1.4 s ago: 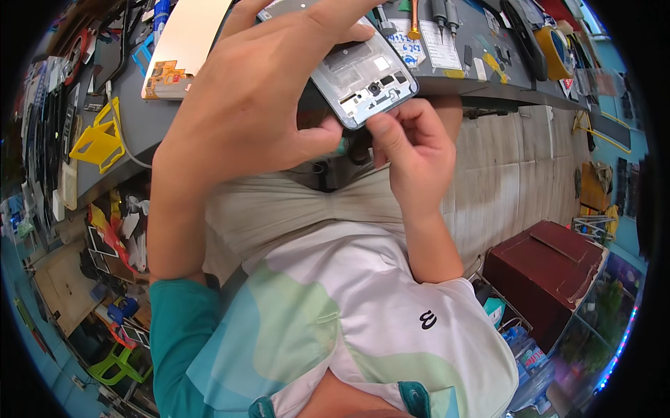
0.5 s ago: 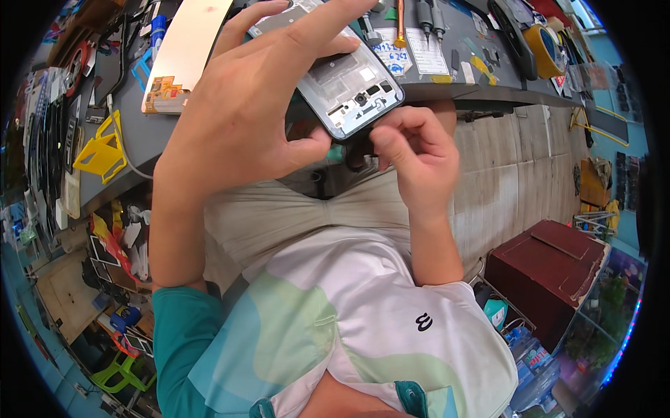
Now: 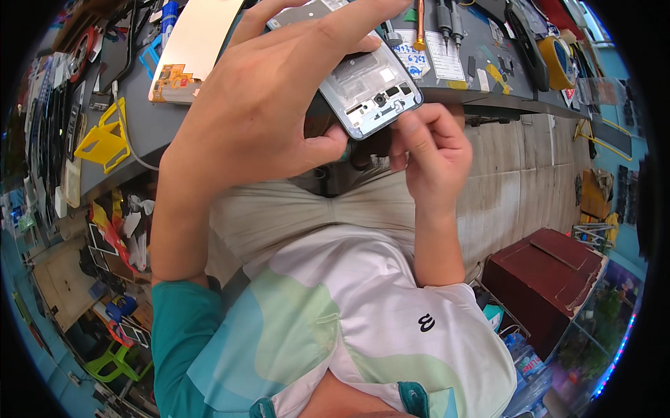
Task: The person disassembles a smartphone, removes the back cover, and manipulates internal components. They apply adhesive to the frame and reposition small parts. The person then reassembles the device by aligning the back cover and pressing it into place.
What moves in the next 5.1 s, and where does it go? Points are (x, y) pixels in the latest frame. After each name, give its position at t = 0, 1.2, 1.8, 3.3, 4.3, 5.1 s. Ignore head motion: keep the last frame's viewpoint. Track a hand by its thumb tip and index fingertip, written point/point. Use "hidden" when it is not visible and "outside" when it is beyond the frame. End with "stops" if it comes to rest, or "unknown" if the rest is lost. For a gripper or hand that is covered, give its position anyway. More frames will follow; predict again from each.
smartphone body with exposed internals: (350, 65) (356, 62) (351, 64) (339, 52) stops
copper-backed phone display panel: (195, 47) (195, 47) (195, 47) (203, 26) (461, 104) (565, 176)
left hand: (342, 123)/outside (336, 120)/(418, 17) (347, 126)/(413, 4) (191, 21)/(184, 7) (308, 104)/(337, 21) (277, 96)/outside
right hand: (402, 119)/(399, 121) (471, 106)/(462, 104) (478, 110)/(459, 129) (467, 120)/(467, 119) (403, 404)/outside (574, 290)/(595, 99)

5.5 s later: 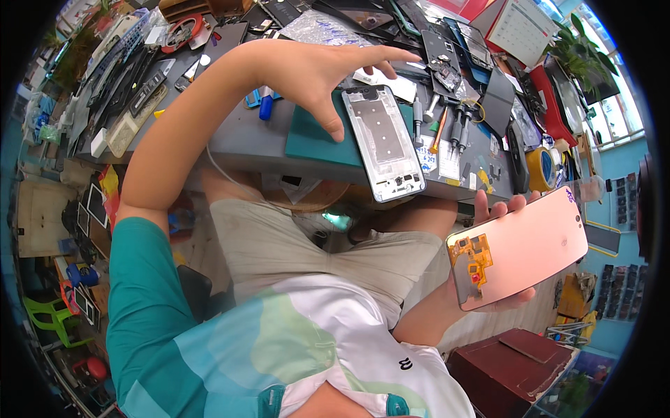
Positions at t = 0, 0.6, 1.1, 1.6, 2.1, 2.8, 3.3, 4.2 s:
smartphone body with exposed internals: (382, 142) (383, 142) (382, 132) (386, 103) (382, 79) (384, 80) (386, 83) (384, 86)
copper-backed phone display panel: (517, 249) (514, 247) (514, 241) (520, 209) (476, 114) (412, 91) (400, 93) (392, 95)
left hand: (333, 132)/(412, 61) (345, 140)/(426, 68) (348, 128)/(421, 60) (361, 104)/(413, 10) (386, 73)/(402, 2) (382, 72)/(403, 17) (388, 67)/(397, 14) (393, 72)/(402, 15)
right hand: (529, 312)/(537, 200) (525, 310)/(528, 199) (527, 299)/(528, 193) (525, 245)/(528, 171) (454, 146)/(490, 89) (402, 119)/(445, 73) (392, 110)/(436, 66) (389, 116)/(430, 69)

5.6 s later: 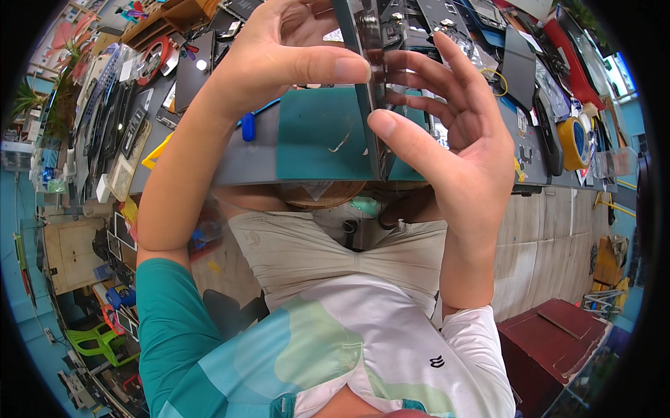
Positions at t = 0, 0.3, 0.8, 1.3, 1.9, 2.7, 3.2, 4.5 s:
smartphone body with exposed internals: (370, 82) (371, 83) (372, 84) (370, 85) (360, 72) (352, 69) (352, 70) (345, 76)
copper-backed phone display panel: (383, 84) (388, 83) (393, 83) (384, 85) (375, 74) (366, 75) (364, 76) (355, 80)
left hand: (380, 75)/outside (377, 75)/outside (377, 75)/outside (378, 71)/outside (361, 91)/outside (339, 142)/outside (341, 147)/outside (331, 148)/outside
right hand: (381, 122)/(430, 38) (380, 120)/(434, 36) (389, 121)/(441, 41) (380, 125)/(428, 35) (380, 130)/(424, 39) (369, 158)/(391, 71) (360, 163)/(388, 73) (366, 163)/(385, 71)

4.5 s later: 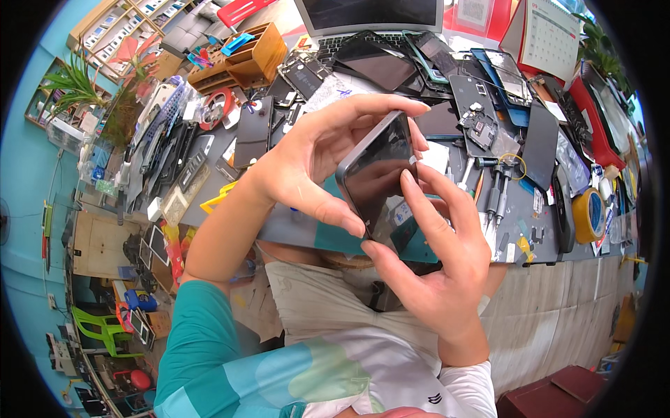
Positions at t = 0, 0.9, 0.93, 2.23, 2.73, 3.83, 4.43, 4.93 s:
smartphone body with exposed internals: (375, 178) (372, 165) (369, 174) (352, 163) (339, 164) (346, 161) (381, 179) (393, 190)
copper-backed phone display panel: (382, 182) (374, 165) (370, 174) (352, 163) (339, 164) (346, 161) (381, 179) (393, 190)
left hand: (355, 238)/(416, 103) (349, 223)/(405, 86) (338, 214)/(402, 76) (304, 146)/(367, 33) (249, 161)/(348, 27) (285, 157)/(368, 40) (373, 147)/(402, 62) (386, 162)/(402, 68)
right hand: (385, 245)/(406, 176) (389, 231)/(416, 157) (397, 223)/(425, 153) (397, 239)/(408, 190) (406, 225)/(399, 191) (405, 216)/(398, 202) (413, 249)/(419, 227) (411, 254)/(420, 237)

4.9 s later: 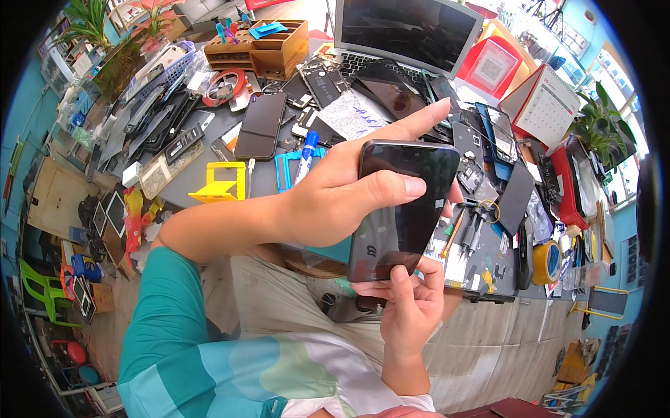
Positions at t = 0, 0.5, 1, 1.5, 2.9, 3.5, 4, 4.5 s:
smartphone body with exposed internals: (401, 211) (393, 219) (339, 241) (338, 253) (361, 265) (359, 265) (362, 255) (358, 251)
copper-backed phone display panel: (401, 211) (393, 219) (339, 241) (338, 253) (361, 265) (359, 265) (362, 255) (358, 251)
left hand: (421, 188)/(440, 113) (406, 199)/(433, 114) (347, 224)/(348, 129) (348, 245)/(356, 137) (369, 256)/(371, 148) (369, 247)/(374, 176) (348, 203)/(360, 185) (347, 199)/(355, 188)
right hand: (398, 270)/(405, 257) (391, 282)/(403, 268) (360, 305)/(377, 289) (372, 308)/(379, 305) (385, 303)/(384, 288) (384, 306)/(386, 290) (374, 306)/(381, 285) (372, 302)/(378, 282)

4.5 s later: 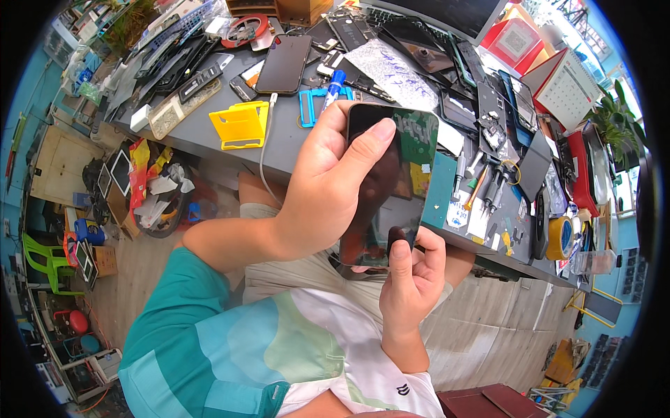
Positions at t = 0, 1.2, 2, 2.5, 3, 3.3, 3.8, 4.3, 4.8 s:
smartphone body with exposed internals: (387, 186) (395, 186) (393, 186) (391, 177) (390, 173) (459, 190) (414, 142) (386, 132) (379, 135)
left hand: (382, 124)/(389, 117) (394, 138)/(396, 119) (398, 133)/(396, 114) (401, 126)/(397, 90) (400, 118)/(391, 90) (392, 106)/(430, 97) (414, 132)/(418, 110) (383, 114)/(416, 115) (375, 113)/(414, 130)
right hand: (398, 247)/(403, 227) (397, 243)/(405, 226) (398, 241)/(404, 230) (415, 221)/(408, 211) (410, 224)/(403, 208) (439, 240)/(408, 210) (417, 212)/(354, 196) (406, 210)/(382, 213) (383, 218)/(409, 192)

